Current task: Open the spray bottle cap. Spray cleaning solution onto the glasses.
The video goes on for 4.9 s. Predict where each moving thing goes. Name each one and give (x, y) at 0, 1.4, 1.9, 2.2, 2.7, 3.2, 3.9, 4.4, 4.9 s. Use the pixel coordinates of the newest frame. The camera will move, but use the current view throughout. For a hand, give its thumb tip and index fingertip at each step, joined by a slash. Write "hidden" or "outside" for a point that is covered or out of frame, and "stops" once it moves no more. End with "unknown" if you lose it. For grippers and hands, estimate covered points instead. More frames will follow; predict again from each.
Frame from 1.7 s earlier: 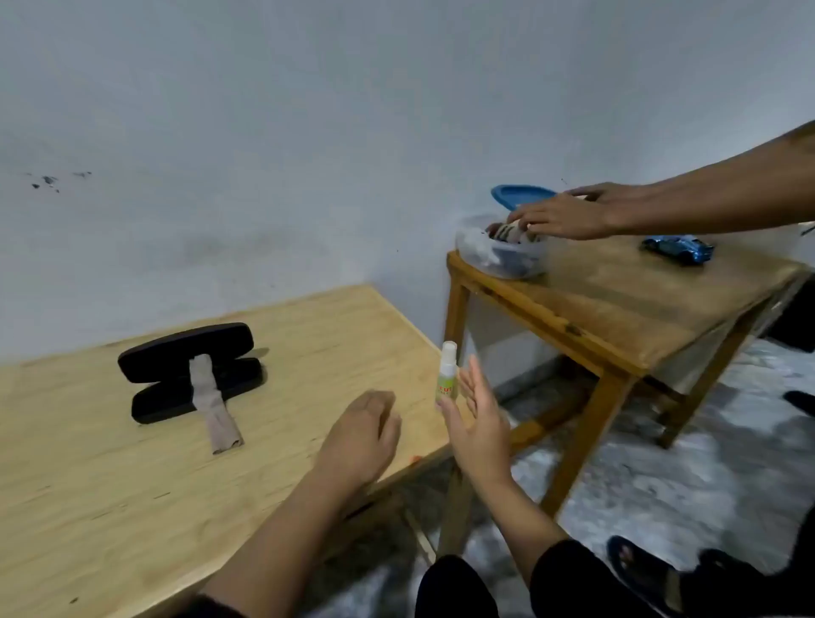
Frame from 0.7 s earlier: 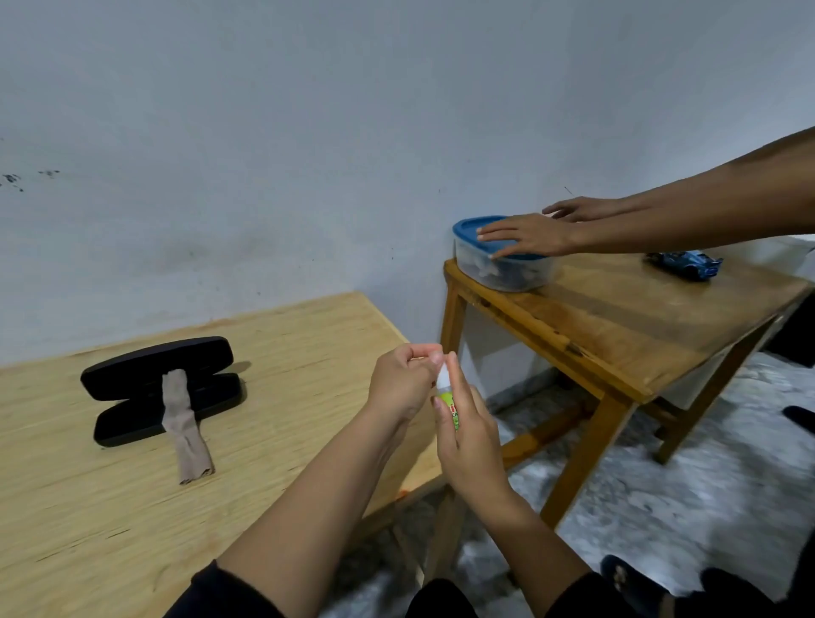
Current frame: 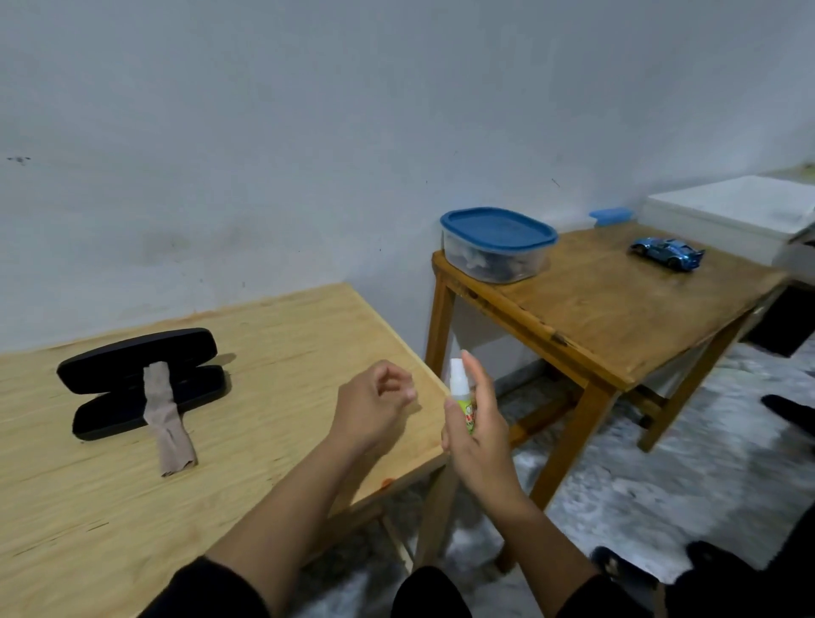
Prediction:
small spray bottle with green label: (462, 398) (306, 388) outside outside outside outside outside outside outside
left hand: (415, 387)/(412, 380) (175, 355)/(155, 357) outside outside outside outside outside outside outside
right hand: (446, 392)/(456, 349) (289, 384)/(276, 349) outside outside outside outside outside outside outside

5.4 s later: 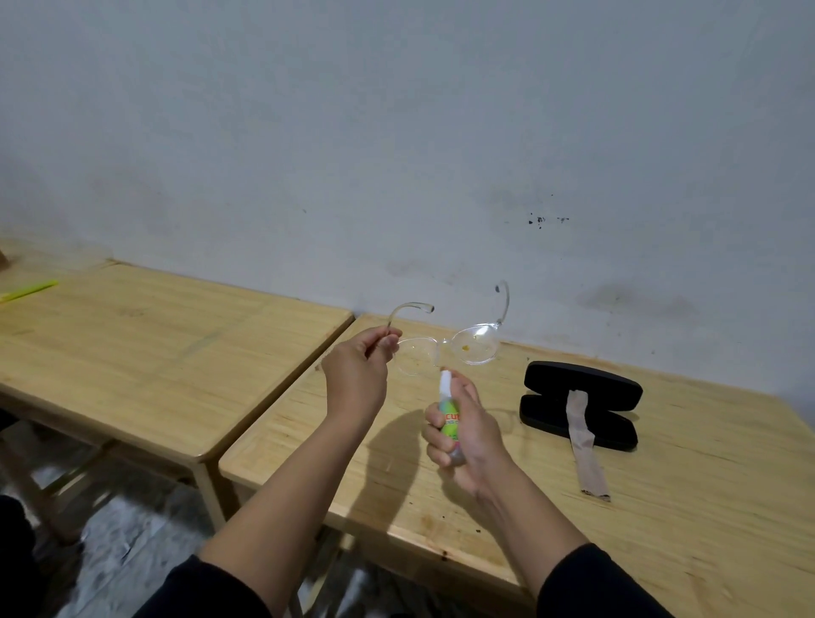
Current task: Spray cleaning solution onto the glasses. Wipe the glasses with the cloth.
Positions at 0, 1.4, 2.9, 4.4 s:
small spray bottle with green label: (450, 415) outside outside outside
clear-framed glasses: (446, 343) (715, 414) (569, 369) (475, 386)
left hand: (385, 337)/(397, 332) (668, 385)/(675, 384) (519, 348)/(530, 344) (434, 366)/(441, 365)
right hand: (451, 378)/(439, 370) outside (706, 468)/(714, 433) (580, 457)/(568, 452)

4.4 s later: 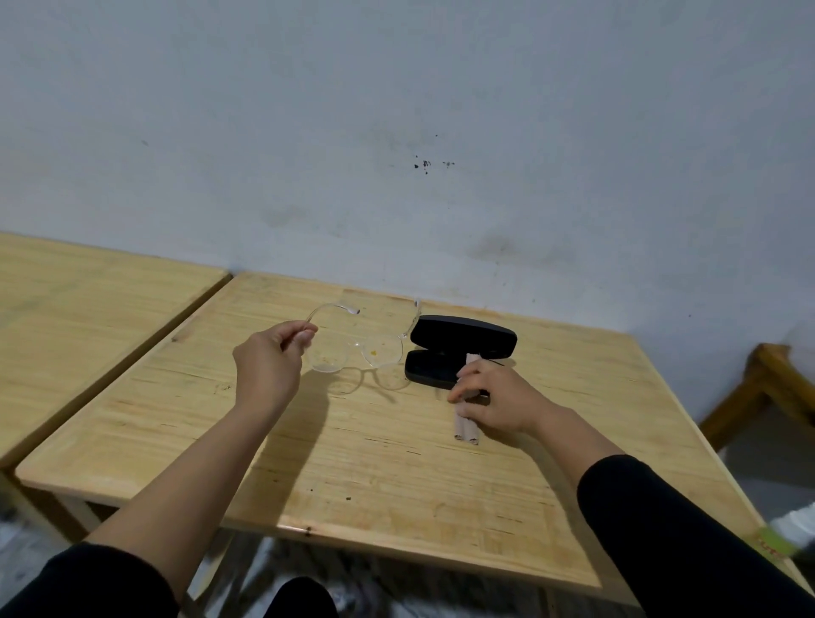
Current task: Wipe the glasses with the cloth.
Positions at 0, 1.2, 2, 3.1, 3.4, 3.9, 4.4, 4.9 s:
clear-framed glasses: (358, 347) (425, 382) (418, 371) (432, 377) (440, 365) (479, 381) (463, 375) (441, 370)
beige cleaning cloth: (467, 401) (445, 382) (447, 376) (449, 422) (464, 388) (503, 367) (480, 379) (465, 407)
left hand: (304, 328)/(313, 327) (371, 367)/(383, 363) (363, 352)/(375, 349) (377, 347)/(390, 350) (367, 360)/(388, 365) (404, 383)/(423, 391) (393, 369)/(409, 373) (365, 353)/(391, 350)
right hand: (459, 408)/(449, 404) (462, 374)/(460, 379) (469, 380)/(462, 372) (462, 403)/(448, 407) (483, 377)/(474, 371) (515, 359)/(520, 355) (474, 372)/(483, 372) (464, 398)/(466, 398)

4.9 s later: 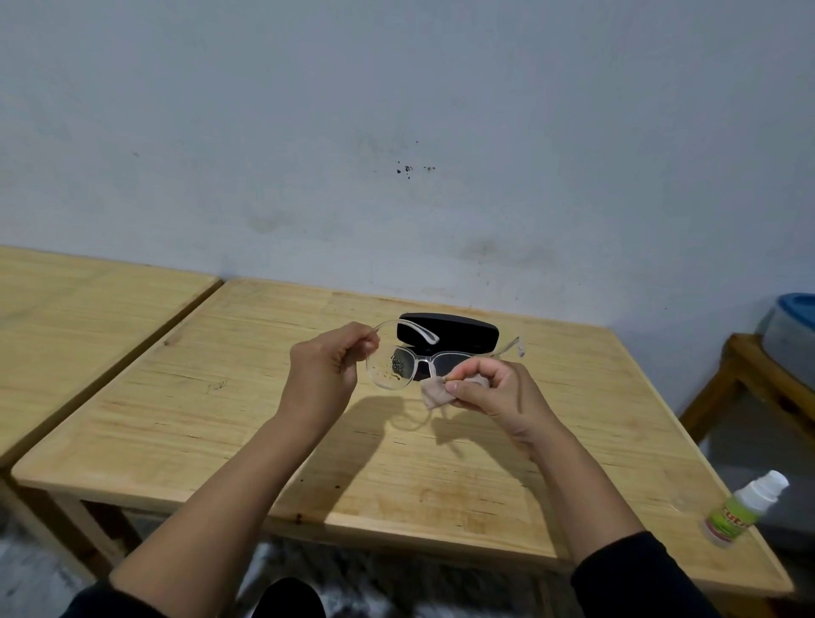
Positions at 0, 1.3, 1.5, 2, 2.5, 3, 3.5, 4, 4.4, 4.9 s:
clear-framed glasses: (423, 361) (441, 367) (424, 372) (447, 369) (446, 369) (419, 373) (428, 357) (438, 355) (437, 365) (450, 378)
beige cleaning cloth: (442, 390) (455, 370) (438, 397) (489, 357) (461, 364) (443, 400) (448, 382) (435, 372) (422, 385) (418, 390)
left hand: (350, 346)/(374, 342) (379, 358)/(397, 362) (358, 351)/(378, 353) (373, 365)/(394, 366) (381, 362)/(399, 367) (353, 352)/(372, 354) (360, 361)/(377, 359) (377, 370)/(393, 366) (370, 374)/(387, 367) (385, 381)/(402, 377)
right hand: (445, 387)/(447, 386) (453, 372)/(455, 364) (443, 400)/(442, 394) (499, 361)/(503, 360) (466, 367)/(466, 362) (452, 403)/(445, 398) (450, 401)/(448, 388) (434, 385)/(436, 371) (428, 390)/(430, 381) (421, 387)/(419, 374)

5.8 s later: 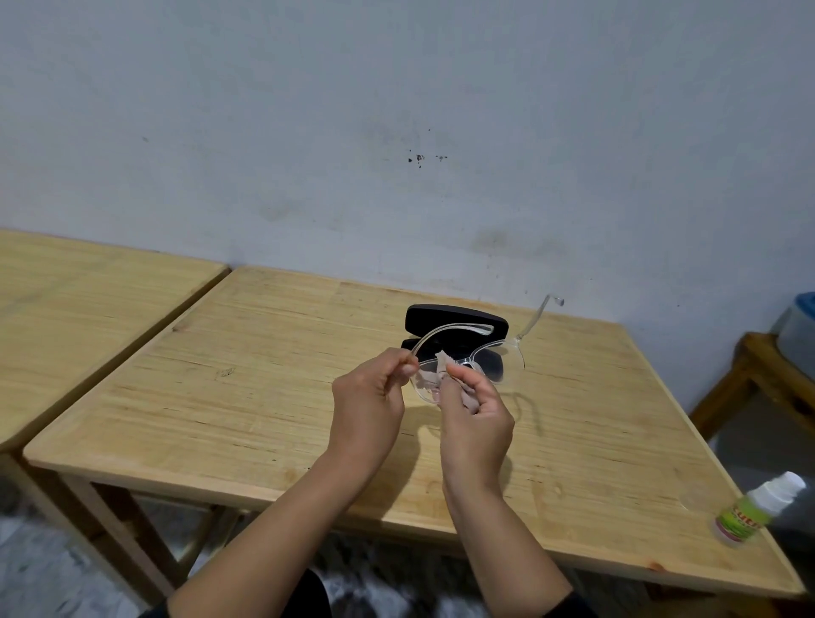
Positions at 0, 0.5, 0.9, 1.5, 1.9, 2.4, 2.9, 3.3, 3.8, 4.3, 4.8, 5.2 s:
clear-framed glasses: (466, 363) (481, 360) (477, 360) (455, 348) (482, 351) (477, 368) (467, 356) (474, 349) (476, 361) (478, 352) (483, 364) (464, 369)
beige cleaning cloth: (442, 380) (460, 369) (435, 364) (431, 374) (461, 363) (429, 393) (445, 371) (454, 363) (443, 396) (464, 364) (454, 386) (409, 391)
left hand: (399, 364)/(413, 365) (418, 371)/(439, 370) (408, 364)/(431, 357) (388, 361)/(405, 362) (420, 380)/(439, 387) (409, 370)/(430, 376) (392, 374)/(413, 378) (415, 379)/(430, 391) (403, 375)/(424, 376) (417, 382)/(437, 390) (415, 371)/(439, 374) (385, 359)/(408, 361)
right hand: (446, 375)/(447, 362) (451, 368)/(454, 357) (429, 377)/(427, 359) (437, 378)/(431, 368) (466, 369)/(472, 352) (426, 389)/(425, 374) (448, 378)/(450, 360) (460, 373)/(462, 355) (426, 385)/(419, 374) (465, 372)/(468, 355) (440, 378)/(436, 364) (415, 394)/(404, 385)

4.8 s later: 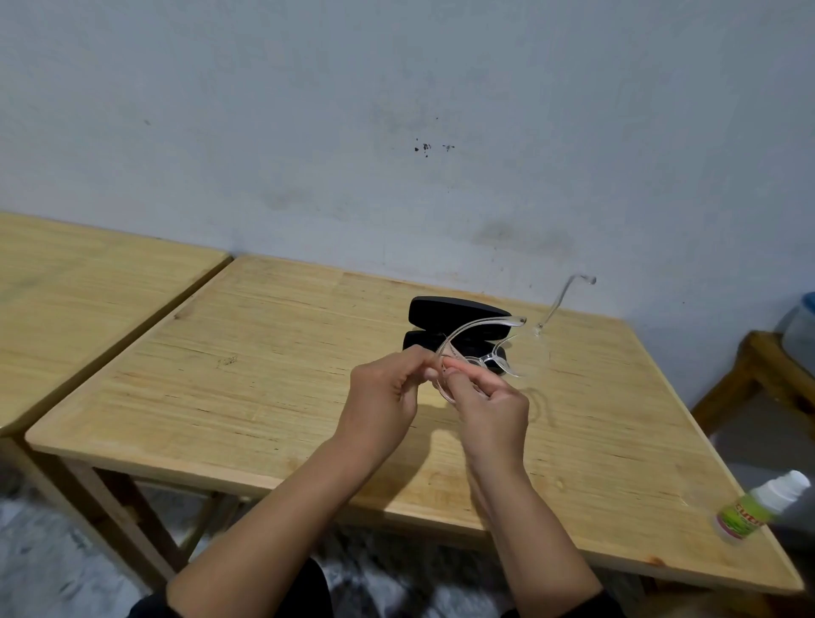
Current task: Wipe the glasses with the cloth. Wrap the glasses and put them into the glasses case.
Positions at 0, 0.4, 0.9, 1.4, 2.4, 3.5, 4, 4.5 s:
clear-framed glasses: (489, 357) (469, 362) (340, 306) (236, 354) stops
beige cleaning cloth: (458, 378) (413, 383) (403, 391) (369, 406) (398, 392) (467, 366) (504, 339) (512, 357)
left hand: (420, 363)/(444, 367) (390, 351)/(413, 352) (251, 340)/(266, 333) (162, 394)/(173, 375) (299, 381)/(311, 358) (469, 363)/(472, 341) (454, 318)/(453, 311) (439, 341)/(451, 337)
right hand: (445, 371)/(441, 356) (419, 386)/(409, 376) (407, 399)/(402, 389) (373, 415)/(369, 403) (401, 398)/(397, 388) (487, 341)/(484, 345) (563, 299)/(561, 302) (580, 308)/(577, 312)

